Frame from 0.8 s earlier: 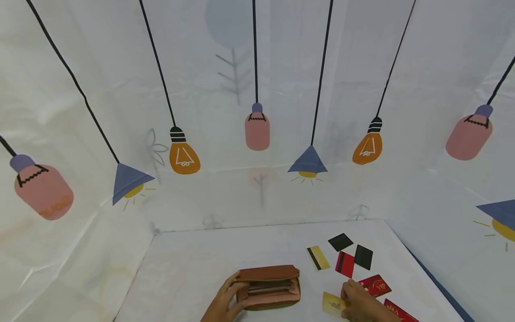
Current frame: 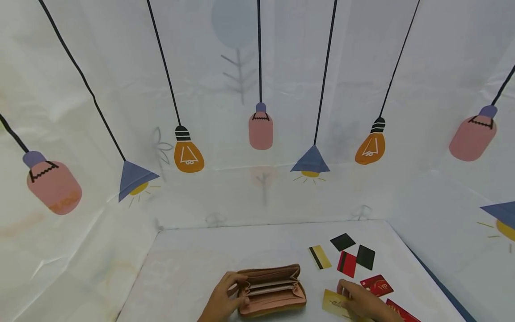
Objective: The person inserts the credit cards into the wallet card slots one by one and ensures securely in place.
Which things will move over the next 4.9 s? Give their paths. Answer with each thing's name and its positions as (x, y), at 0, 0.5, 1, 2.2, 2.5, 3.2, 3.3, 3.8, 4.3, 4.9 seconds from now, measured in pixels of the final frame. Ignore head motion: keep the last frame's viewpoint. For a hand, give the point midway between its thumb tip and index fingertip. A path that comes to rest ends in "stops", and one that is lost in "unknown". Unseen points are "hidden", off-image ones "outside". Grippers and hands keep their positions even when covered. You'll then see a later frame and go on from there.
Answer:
brown zip wallet: (271, 291) (275, 279) stops
gold VIP card: (338, 304) (337, 295) (332, 278) (286, 254) (273, 255) (266, 257) stops
left hand: (248, 290) (254, 281) (251, 276) stops
right hand: (342, 307) (343, 295) (339, 280) (289, 252) (276, 253) (269, 258) (268, 258) (269, 259) (270, 257) (266, 259)

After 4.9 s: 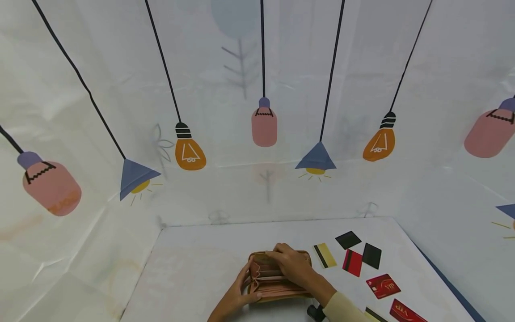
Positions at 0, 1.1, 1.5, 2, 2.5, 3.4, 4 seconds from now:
right hand: (270, 259) (264, 265) (258, 271) (256, 274) stops

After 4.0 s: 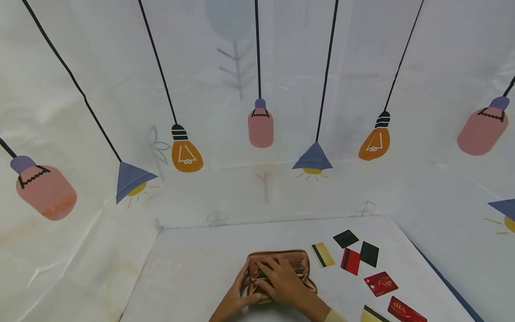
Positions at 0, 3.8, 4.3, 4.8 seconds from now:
gold card with black stripe: (374, 316) hidden (362, 307) (342, 289)

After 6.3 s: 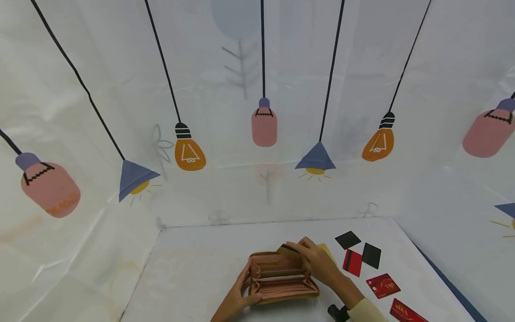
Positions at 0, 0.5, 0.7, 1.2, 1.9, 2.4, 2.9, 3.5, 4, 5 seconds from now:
gold card with black stripe: (291, 253) (289, 254) (290, 254) (292, 257) (293, 258) (292, 260) stops
right hand: (296, 252) (293, 252) (294, 252) (297, 258) (293, 259) (287, 267) (285, 272) (287, 274) (286, 275) (328, 259)

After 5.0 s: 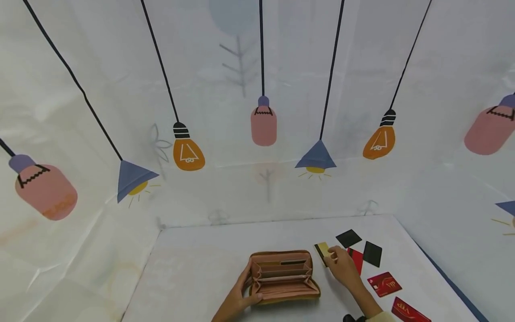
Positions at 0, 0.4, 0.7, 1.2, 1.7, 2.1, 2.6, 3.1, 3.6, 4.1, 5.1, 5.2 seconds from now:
gold card with black stripe: (324, 254) (325, 253) (326, 254) (327, 253) (326, 256) (325, 246) (299, 243) (287, 253) (290, 255) (293, 257) stops
right hand: (329, 258) (331, 259) (332, 261) (336, 255) (335, 255) (334, 247) (308, 244) (295, 253) (296, 255) (300, 258) (288, 270) (288, 271)

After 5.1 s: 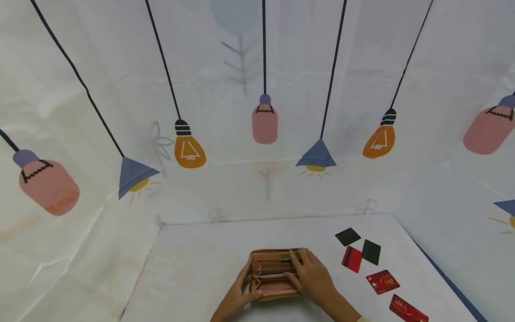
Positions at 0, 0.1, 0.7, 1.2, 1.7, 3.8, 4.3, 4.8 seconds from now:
red VIP card: (409, 309) (409, 309) (409, 309) (409, 309) (409, 309) hidden hidden (398, 304)

